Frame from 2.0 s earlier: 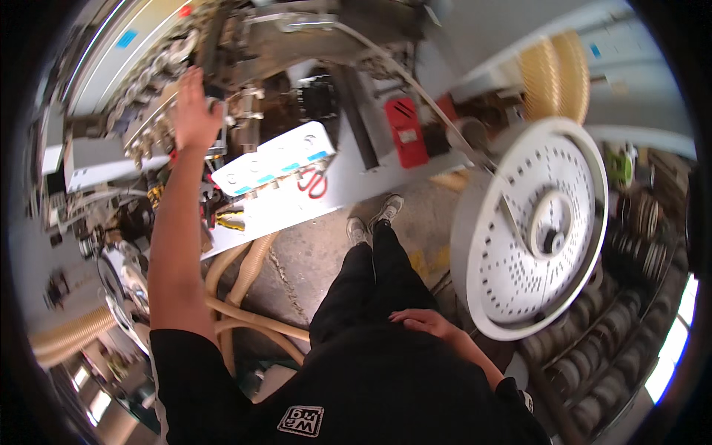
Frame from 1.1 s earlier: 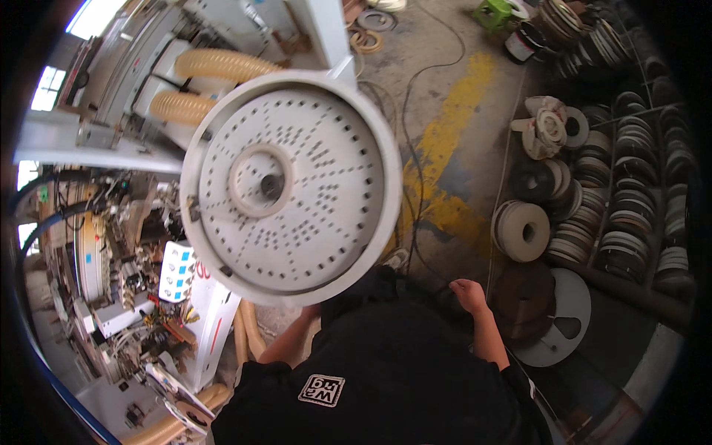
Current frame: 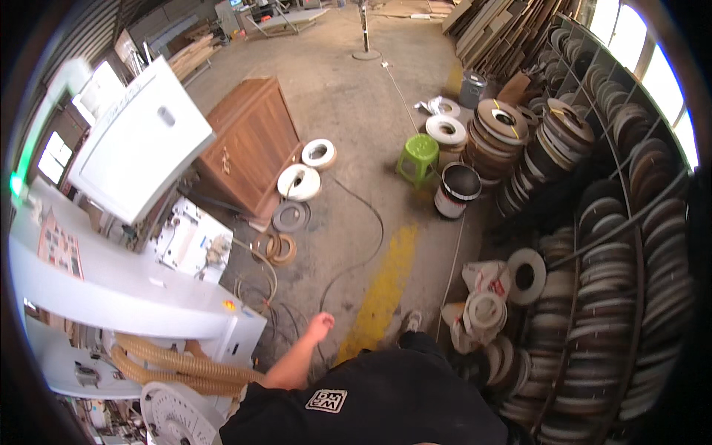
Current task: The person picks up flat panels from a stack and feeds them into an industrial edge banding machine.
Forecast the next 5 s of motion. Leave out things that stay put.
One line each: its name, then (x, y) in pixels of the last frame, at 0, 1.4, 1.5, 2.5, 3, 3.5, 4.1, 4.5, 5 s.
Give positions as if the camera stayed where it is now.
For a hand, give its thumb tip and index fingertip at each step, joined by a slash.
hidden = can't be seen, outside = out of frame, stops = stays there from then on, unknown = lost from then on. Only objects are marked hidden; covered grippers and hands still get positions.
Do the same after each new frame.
grey film-covered panel: hidden (162, 148) (162, 148) (162, 148) (162, 148) (162, 146) (167, 132) (172, 130) (179, 136)
left hand: (335, 325)/(335, 325) (318, 104)/(320, 108) (314, 100)/(316, 104) (241, 91)/(242, 94) (206, 130)/(208, 130) (190, 146)/(195, 152) (205, 135)/(210, 139) (208, 118)/(211, 120) (234, 103)/(234, 109)
right hand: (438, 382)/(441, 385) (387, 95)/(389, 99) (381, 88)/(383, 92) (287, 75)/(287, 77) (235, 88)/(238, 89) (218, 89)/(221, 90) (190, 125)/(194, 127) (179, 128)/(184, 131) (168, 147)/(174, 150)

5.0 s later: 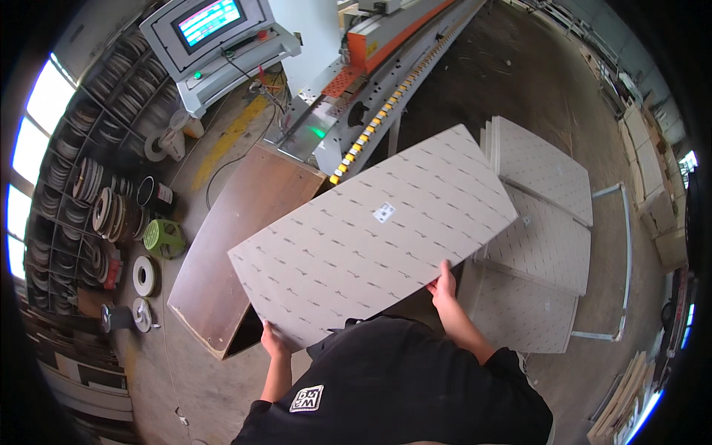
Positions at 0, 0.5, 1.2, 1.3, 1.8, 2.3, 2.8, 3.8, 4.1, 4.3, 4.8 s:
grey film-covered panel: (373, 238) (322, 213) (334, 190) (335, 190) (331, 191) (328, 197) (326, 170) (345, 151) (358, 154) (351, 170) (352, 165)
grey film-covered panel: (542, 241) (542, 241) (542, 241) (542, 241) (542, 241) (542, 241) (542, 241) (542, 241) (542, 241) (542, 241) (536, 337)
left hand: (265, 321)/(275, 319) (259, 337)/(265, 335) (257, 341)/(268, 347) (257, 338)/(267, 345) (259, 340)/(269, 344) (261, 339)/(274, 341) (268, 327)/(281, 332) (285, 278)/(300, 283) (288, 261)/(300, 272) (288, 267)/(301, 280) (296, 346)/(295, 347)
right hand: (446, 261)/(435, 264) (393, 219)/(390, 227) (440, 143)/(440, 152) (443, 143)/(442, 151) (439, 146)/(443, 148) (448, 146)/(452, 160) (394, 164)/(403, 178) (399, 250)/(404, 249) (410, 352)/(410, 358) (409, 383)/(407, 390) (455, 365)/(467, 383)

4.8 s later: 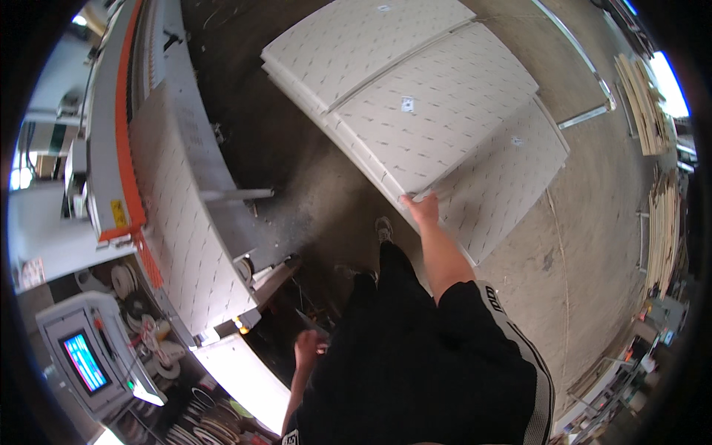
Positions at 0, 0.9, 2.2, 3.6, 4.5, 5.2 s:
grey film-covered panel: (434, 106) (437, 114) (288, 254) (243, 337) (223, 316) (201, 293)
left hand: (315, 334)/(318, 335) (349, 257)/(350, 260) (298, 377)/(304, 368) (340, 403)/(345, 397) (321, 390)/(330, 383) (286, 345)/(298, 335)
right hand: (404, 198)/(433, 192) (417, 215)/(411, 220) (360, 188)/(359, 191) (227, 176)/(244, 172) (240, 248)/(258, 246) (288, 248)/(301, 244)

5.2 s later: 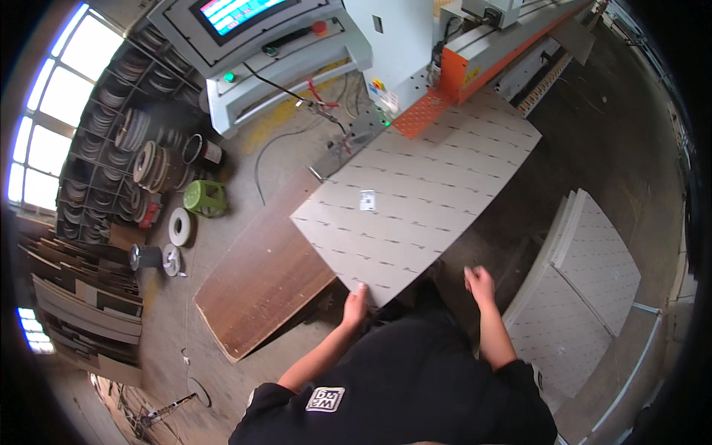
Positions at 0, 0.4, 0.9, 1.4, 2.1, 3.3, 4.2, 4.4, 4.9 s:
grey film-covered panel: (417, 189) (539, 91) stops
grey film-covered panel: (562, 332) (562, 332) (513, 350) (514, 349) (510, 350) (436, 321) (307, 276) stops
left hand: (363, 284)/(370, 288) (357, 295)/(356, 294) (345, 342)/(340, 337) (350, 338)/(347, 333) (394, 323)/(391, 321) (306, 304)/(312, 311) (235, 358)/(240, 354) stops
right hand: (467, 269)/(470, 279) (457, 352)/(451, 357) (452, 354)/(441, 355) (440, 349)/(449, 362) (441, 361)/(434, 355) (472, 376)/(462, 369) (422, 262)/(424, 263) (446, 237)/(453, 234) (460, 229)/(459, 232)

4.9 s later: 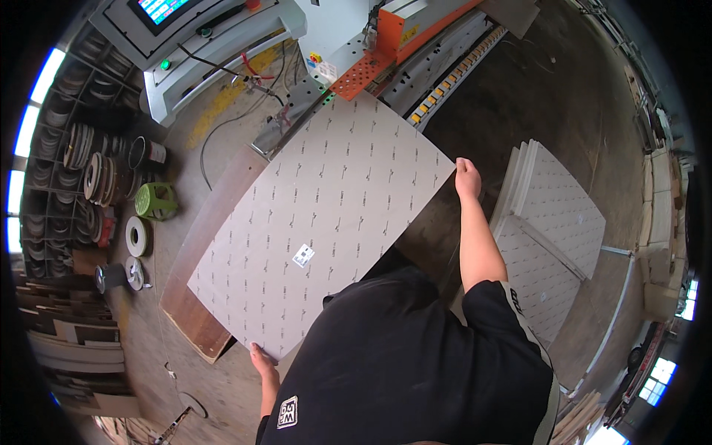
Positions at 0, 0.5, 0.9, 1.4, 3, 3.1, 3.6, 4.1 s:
grey film-covered panel: (320, 220) (316, 220) (318, 221) (310, 230) (314, 319) stops
grey film-covered panel: (536, 278) (536, 278) (536, 278) (536, 278) (536, 278) (536, 278) (458, 373) (431, 384)
left hand: (251, 343)/(257, 337) (252, 343)/(258, 339) (255, 344)/(259, 340) (259, 342)/(268, 343) (283, 365)/(282, 364) (283, 367)/(281, 366) (305, 378)/(303, 376) (360, 380)/(360, 375)
right hand: (460, 158)/(458, 163) (455, 163)/(458, 165) (481, 167)/(483, 179) (401, 221)/(408, 234) (388, 381)/(384, 379) (391, 380)/(386, 377) (398, 388)/(390, 378) (368, 396)/(359, 389)

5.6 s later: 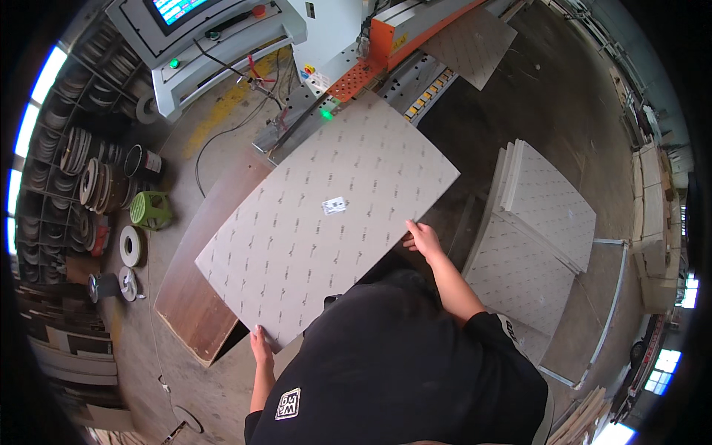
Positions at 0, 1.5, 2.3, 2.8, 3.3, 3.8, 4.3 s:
grey film-covered panel: (327, 214) (322, 209) (323, 206) (325, 214) (315, 225) (309, 226) (329, 212)
left hand: (258, 326)/(260, 321) (256, 330)/(259, 326) (265, 326)/(270, 325) (266, 321)/(273, 320) (265, 312)/(274, 308) (282, 329)/(282, 334) (356, 367)/(353, 366)
right hand: (411, 221)/(408, 230) (440, 165)/(444, 175) (400, 202)/(406, 217) (406, 198)/(411, 214) (371, 264)/(378, 266) (352, 396)/(350, 397) (346, 411)/(338, 411)

